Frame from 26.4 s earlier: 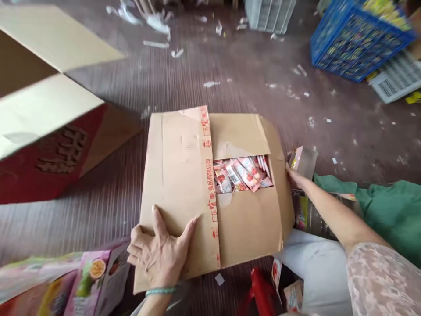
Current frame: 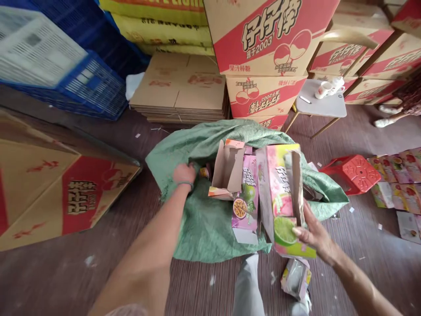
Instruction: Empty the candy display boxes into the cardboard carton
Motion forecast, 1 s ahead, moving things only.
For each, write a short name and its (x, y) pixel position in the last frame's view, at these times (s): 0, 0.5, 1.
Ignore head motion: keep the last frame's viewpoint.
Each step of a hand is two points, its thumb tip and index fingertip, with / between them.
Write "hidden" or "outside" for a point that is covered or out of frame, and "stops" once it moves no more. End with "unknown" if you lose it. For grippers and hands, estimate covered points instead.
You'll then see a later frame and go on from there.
bunch of empty pink and green display boxes: (263, 195) (197, 159) (241, 160)
right hand: (289, 225)/(290, 191) (210, 156)/(225, 138) (303, 163)/(304, 150)

